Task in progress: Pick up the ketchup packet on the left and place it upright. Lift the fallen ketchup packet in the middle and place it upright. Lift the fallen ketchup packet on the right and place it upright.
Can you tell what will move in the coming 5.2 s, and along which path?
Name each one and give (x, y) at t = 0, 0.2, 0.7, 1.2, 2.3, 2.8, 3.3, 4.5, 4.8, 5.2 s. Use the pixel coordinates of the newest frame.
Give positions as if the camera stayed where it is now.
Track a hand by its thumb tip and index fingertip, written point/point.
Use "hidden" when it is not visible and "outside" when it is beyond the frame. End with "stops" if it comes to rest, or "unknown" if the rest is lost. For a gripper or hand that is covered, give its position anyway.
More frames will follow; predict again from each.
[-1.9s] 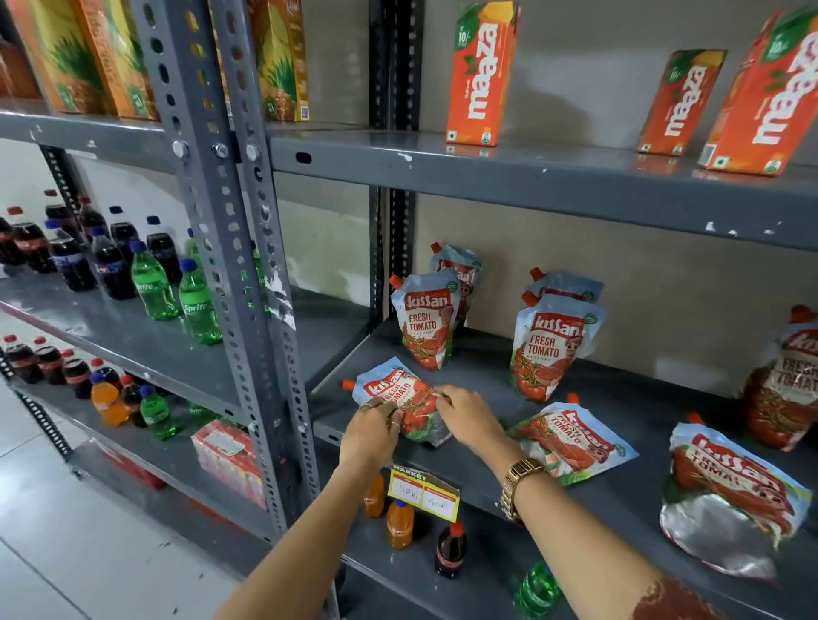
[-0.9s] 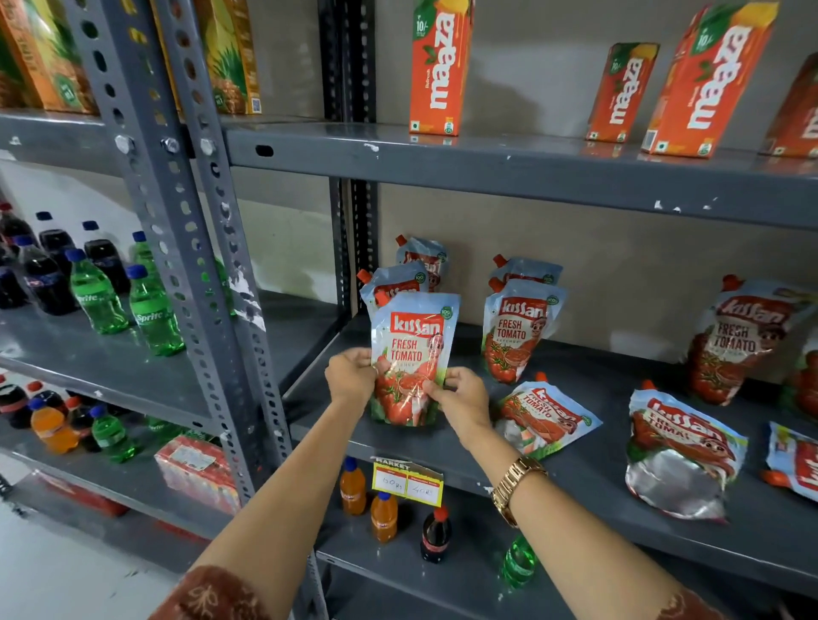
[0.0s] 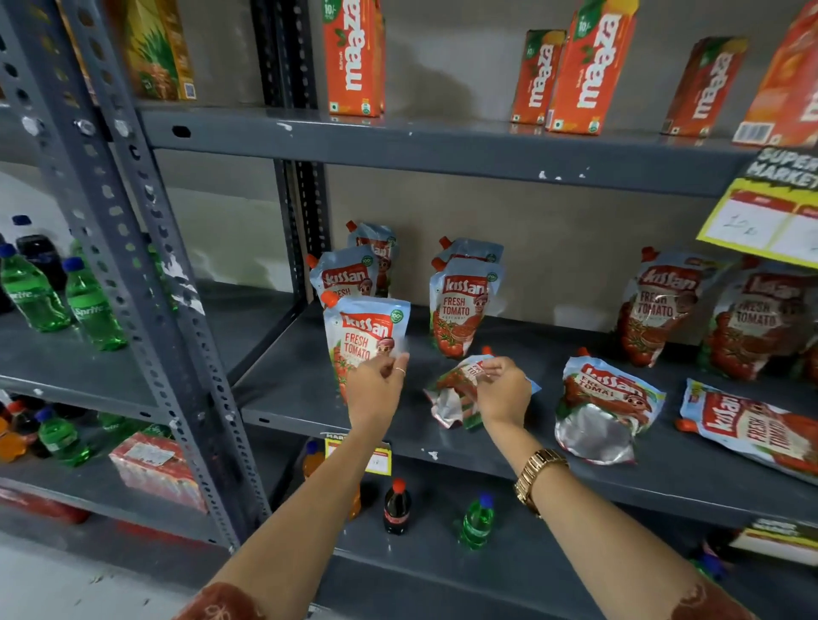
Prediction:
small Kissan ketchup pouch: (465, 389) (485, 389) (497, 402) (489, 369) stops
large Kissan ketchup pouch: (606, 407) (606, 407) (606, 407) (606, 407) (613, 409) (629, 424) (647, 433) (642, 380) stops
large Kissan ketchup pouch: (754, 428) (754, 428) (754, 428) (754, 428) (754, 428) (754, 428) (754, 428) (754, 428) outside outside
left hand: (403, 350)/(398, 379) (441, 375)/(442, 393) (470, 397)/(458, 410) (459, 404)/(455, 386) (579, 397)/(573, 413) (626, 419)/(602, 427) (622, 450)/(625, 435) (685, 418)/(695, 424) (769, 439)/(746, 445) (779, 438)/(740, 444)
right hand: (485, 377)/(483, 367) (495, 388)/(503, 383) (502, 411)/(502, 414) (500, 407)/(511, 388) (620, 412)/(635, 408) (643, 434)/(648, 434) (653, 458)/(632, 437) outside outside outside

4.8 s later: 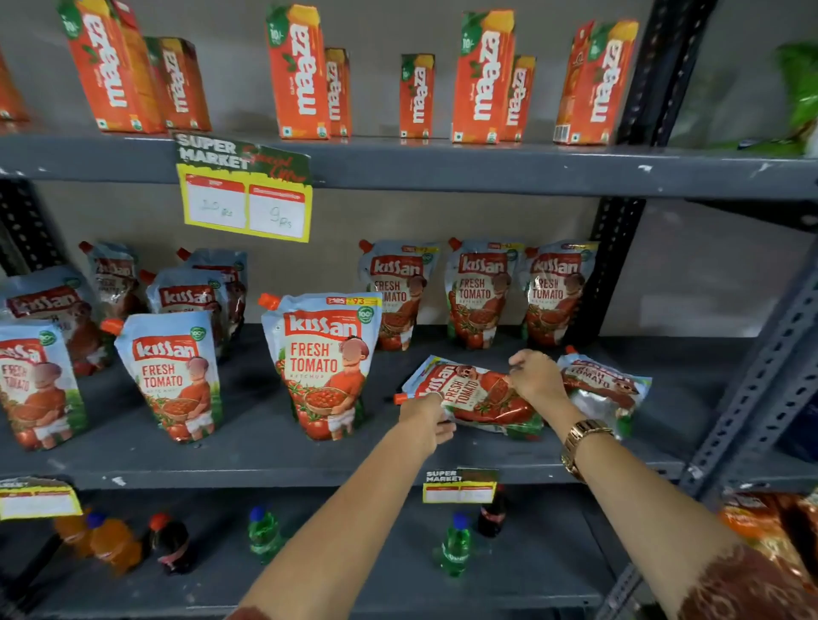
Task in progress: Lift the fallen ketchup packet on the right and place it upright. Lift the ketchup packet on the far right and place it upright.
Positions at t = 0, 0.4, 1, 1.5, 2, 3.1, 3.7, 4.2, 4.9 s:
large Kissan ketchup pouch: (473, 395) (488, 403) (487, 411) (501, 355) (581, 349) stops
large Kissan ketchup pouch: (603, 390) (603, 390) (603, 390) (603, 390) (603, 390) (593, 412) (613, 362) (610, 361) (614, 369)
left hand: (440, 398)/(439, 406) (456, 395)/(442, 406) (449, 405)/(439, 410) (437, 358)/(442, 359) (518, 347)/(503, 340) (584, 404)/(570, 405) (588, 370)/(584, 355) (592, 391)/(582, 392) (540, 395)/(541, 401)
right hand: (516, 372)/(512, 362) (513, 382)/(518, 378) (486, 401)/(494, 402) (503, 359)/(509, 352) (629, 359)/(629, 355) (618, 400)/(614, 402) (643, 366)/(646, 349) (628, 382)/(618, 383) (624, 403)/(638, 393)

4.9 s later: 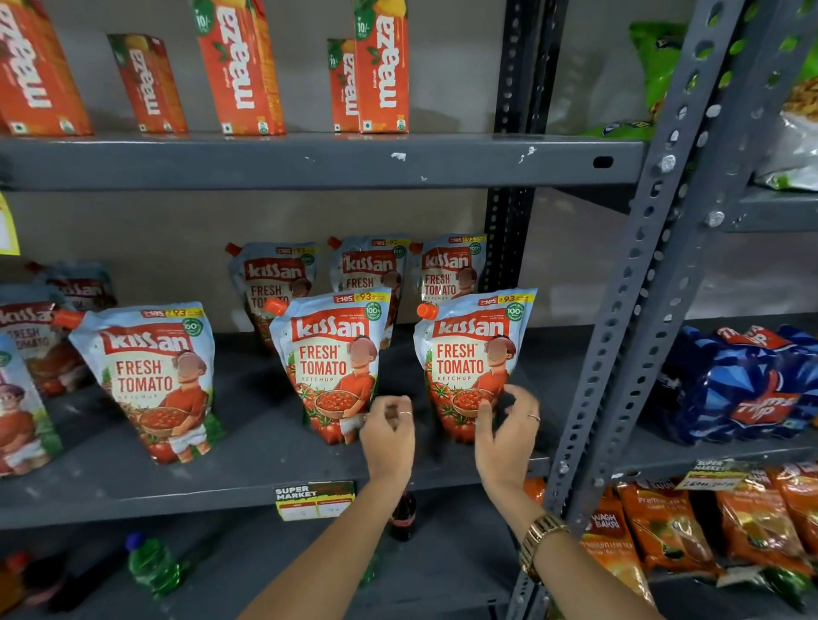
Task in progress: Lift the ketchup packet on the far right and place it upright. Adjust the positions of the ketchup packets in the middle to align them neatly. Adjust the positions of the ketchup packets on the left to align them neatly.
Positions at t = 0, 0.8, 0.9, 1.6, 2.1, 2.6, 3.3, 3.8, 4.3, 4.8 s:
small Kissan ketchup pouch: (18, 409) (18, 409) (18, 409) (18, 409) (18, 409) (18, 409) (18, 409) (18, 409) (18, 409) outside
large Kissan ketchup pouch: (153, 381) (153, 381) (153, 381) (153, 381) (153, 381) (122, 384) (211, 383) (216, 383) (238, 386) (238, 386)
large Kissan ketchup pouch: (332, 364) (326, 363) (338, 365) (368, 375) stops
left hand: (397, 400)/(401, 405) (334, 403)/(320, 400) (340, 404)/(326, 403) (299, 405)/(296, 398) (151, 396)/(149, 393) (141, 428)/(115, 397) (194, 444)/(191, 404) (153, 440)/(150, 416) outside outside
right hand: (482, 403)/(499, 391) (356, 410)/(367, 402) (365, 412)/(376, 403) (375, 407)/(388, 397) (251, 407)/(256, 399) (184, 425)/(207, 424) (241, 424)/(260, 423) (216, 427)/(242, 407) (106, 449)/(122, 431) (5, 455)/(51, 428)

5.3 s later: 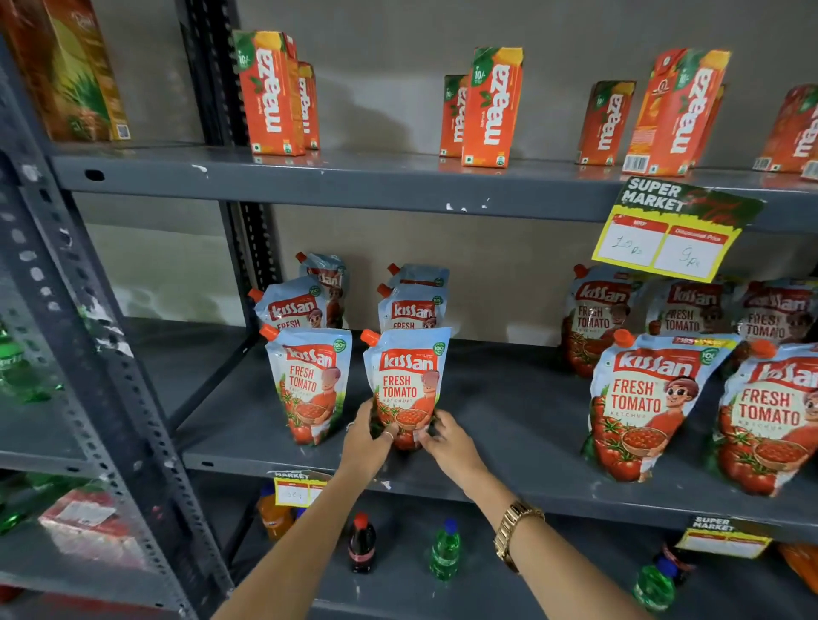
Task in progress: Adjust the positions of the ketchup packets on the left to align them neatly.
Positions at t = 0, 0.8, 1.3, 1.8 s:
small Kissan ketchup pouch: (308, 384) (308, 384) (313, 380) (283, 377)
left hand: (394, 428)/(378, 399) (298, 397)/(292, 400) (302, 408)/(281, 394) (271, 406)/(251, 391)
right hand: (415, 434)/(423, 413) (364, 422)/(363, 411) (321, 437)/(339, 400) (294, 433)/(308, 395)

